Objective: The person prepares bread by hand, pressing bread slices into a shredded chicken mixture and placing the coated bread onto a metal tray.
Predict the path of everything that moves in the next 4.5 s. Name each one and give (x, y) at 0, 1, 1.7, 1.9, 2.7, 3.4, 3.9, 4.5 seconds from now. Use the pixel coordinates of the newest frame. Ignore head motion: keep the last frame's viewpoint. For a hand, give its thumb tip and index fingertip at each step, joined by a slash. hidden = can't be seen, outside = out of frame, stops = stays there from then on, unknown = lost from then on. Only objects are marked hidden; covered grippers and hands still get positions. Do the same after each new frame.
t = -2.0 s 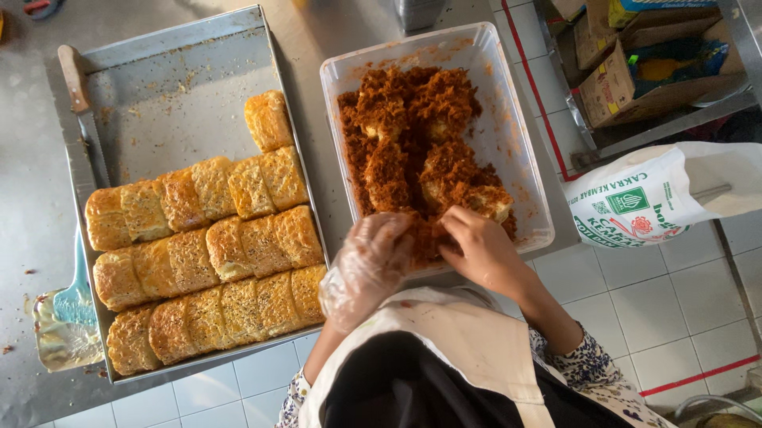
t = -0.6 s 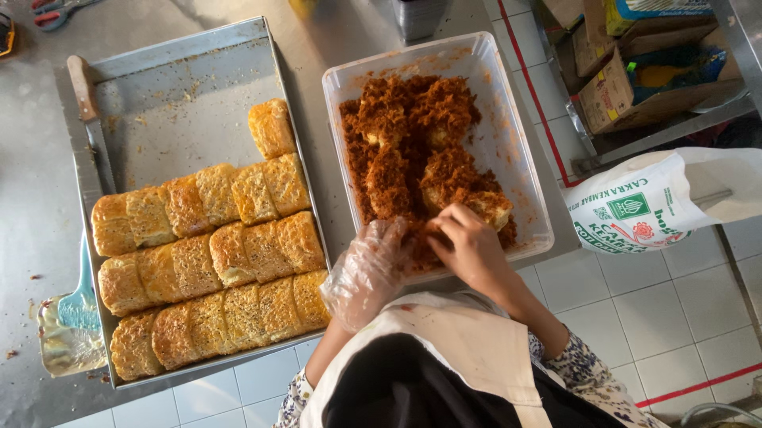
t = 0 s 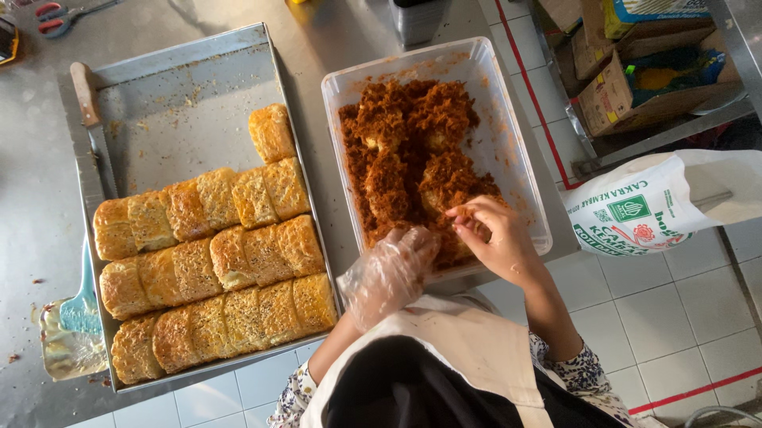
bread slice coated in shredded chicken: (413, 241) (408, 235) (428, 223) (433, 197) (401, 174) (396, 166) (389, 168) (400, 167)
left hand: (417, 259)/(430, 239) (437, 268)/(423, 211) (423, 258)/(430, 198) (431, 212)/(420, 153) (397, 163)/(393, 139) (388, 150)/(393, 132) (358, 149)/(367, 131) (392, 160)/(385, 142)
right hand: (457, 224)/(450, 213) (468, 223)/(462, 209) (472, 223)/(469, 200) (457, 241)/(499, 169) (435, 229)/(443, 197) (386, 257)/(389, 257) (439, 228)/(442, 229) (419, 146)/(423, 132)

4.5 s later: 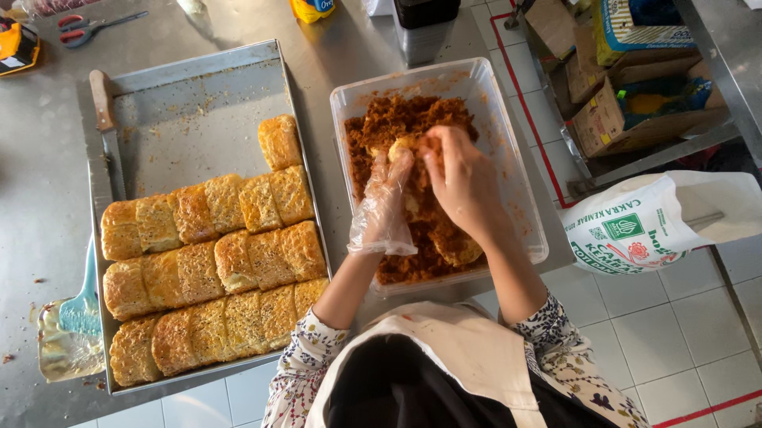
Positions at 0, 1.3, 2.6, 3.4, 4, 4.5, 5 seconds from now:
left hand: (400, 165)/(394, 150) (411, 173)/(405, 150) (427, 199)/(400, 154) (403, 177)/(384, 148) (396, 185)/(391, 154) (404, 185)/(394, 155) (405, 186)/(403, 161)
right hand: (426, 153)/(430, 140) (425, 172)/(427, 162) (421, 155)/(421, 137) (412, 159)/(413, 151) (418, 178)/(424, 168) (418, 166)/(424, 160) (423, 178)/(420, 164)

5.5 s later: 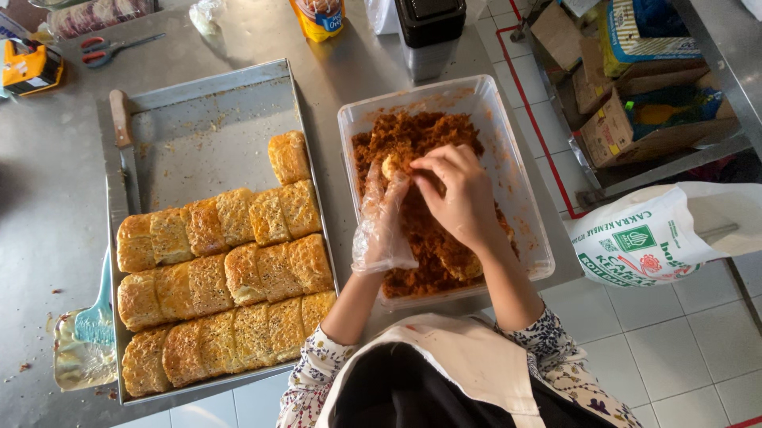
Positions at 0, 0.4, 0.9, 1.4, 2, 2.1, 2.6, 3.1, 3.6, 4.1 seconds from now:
left hand: (416, 211)/(394, 173) (389, 190)/(392, 177) (381, 196)/(377, 171) (432, 242)/(398, 180) (407, 224)/(368, 164) (375, 202)/(357, 158) (384, 226)/(361, 166) (394, 207)/(374, 164) (422, 225)/(411, 176) (412, 217)/(378, 166)
right hand: (416, 180)/(418, 170) (407, 222)/(409, 210) (415, 186)/(420, 177) (406, 167)/(402, 165) (412, 266)/(396, 264) (402, 271)/(395, 269) (436, 224)/(428, 217) (411, 178)/(419, 161) (422, 182)/(427, 171) (416, 175)/(416, 162)

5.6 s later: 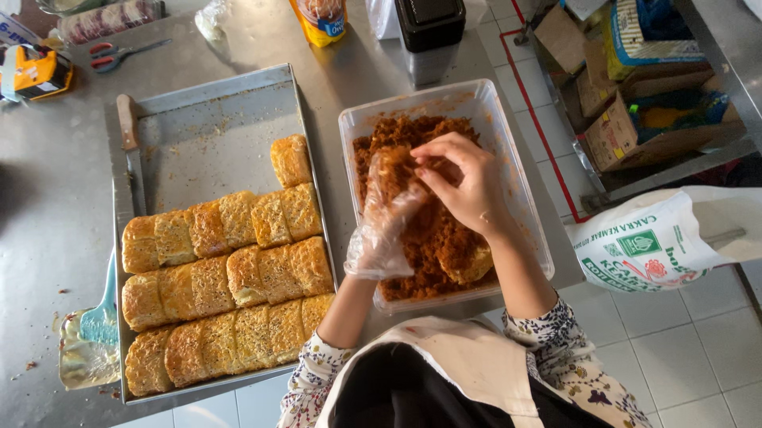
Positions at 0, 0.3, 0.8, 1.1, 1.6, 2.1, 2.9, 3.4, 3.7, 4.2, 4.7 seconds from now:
bread slice coated in shredded chicken: (400, 181) (398, 181) (394, 177) (400, 179) (399, 186) (422, 169) (403, 189) (404, 191) (392, 190) stops
left hand: (402, 185)/(401, 158) (420, 226)/(392, 164) (431, 260)/(407, 183) (421, 245)/(403, 176) (374, 192)/(390, 165) (372, 171)/(396, 153) (367, 172)/(399, 158) (364, 175)/(363, 169) (343, 177)/(352, 161) (348, 175)/(352, 166) (351, 177)/(354, 171)
right hand: (418, 169)/(414, 158) (441, 195)/(442, 171) (431, 197)/(435, 190) (418, 195)/(421, 188) (413, 227)/(463, 161) (419, 211)/(504, 174) (432, 229)/(460, 172) (443, 228)/(455, 204) (398, 267)/(388, 262) (405, 294)/(403, 287) (405, 284)/(410, 289)

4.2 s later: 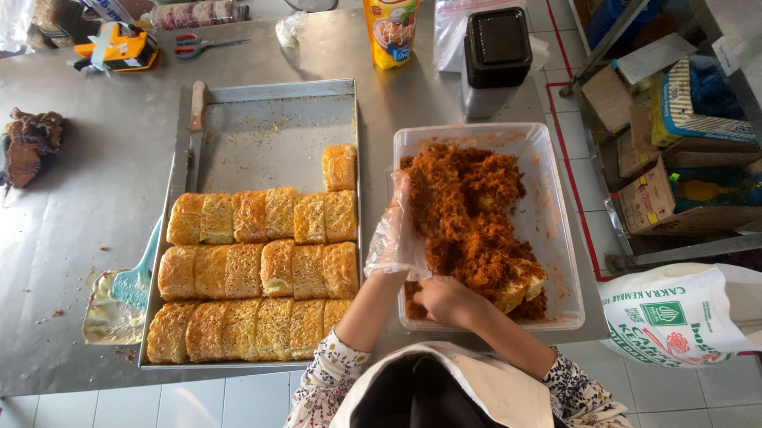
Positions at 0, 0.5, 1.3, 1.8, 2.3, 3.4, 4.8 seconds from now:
bread slice coated in shredded chicken: (438, 208) (437, 208) (437, 217) (435, 218) (438, 210) (425, 209) (334, 104)
left hand: (404, 180)/(401, 175) (405, 182)/(402, 179) (422, 205)/(423, 186) (433, 222)/(427, 196) (454, 236)/(414, 187) (428, 192)/(417, 173) (444, 145)/(421, 133)
right hand: (427, 309)/(425, 303) (428, 300)/(430, 306) (445, 223)/(450, 208) (450, 208)/(447, 195) (452, 221)/(452, 205) (454, 257)/(471, 245) (484, 274)/(488, 244)

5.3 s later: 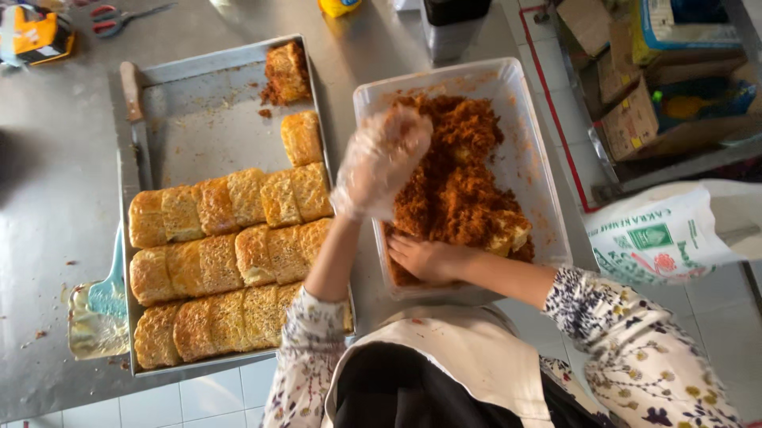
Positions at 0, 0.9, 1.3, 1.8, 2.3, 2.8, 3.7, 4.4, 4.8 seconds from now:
bread slice coated in shredded chicken: (413, 204) (413, 204) (406, 200) (414, 194) (421, 192) (429, 200) (448, 182) (431, 176) (425, 180)
left hand: (423, 134)/(419, 129) (389, 165)/(387, 154) (393, 198)/(391, 190) (411, 222)/(413, 179) (422, 218)/(420, 170) (429, 239)/(441, 168) (451, 214)/(442, 154) (416, 162)/(423, 159) (415, 165)/(411, 153)
right hand: (415, 264)/(390, 250) (421, 231)/(393, 212) (405, 219)/(406, 203) (448, 196)/(443, 185) (494, 194)/(493, 178) (497, 197)/(499, 181) (470, 184)/(473, 166) (439, 165)/(442, 148) (439, 195)/(431, 176)

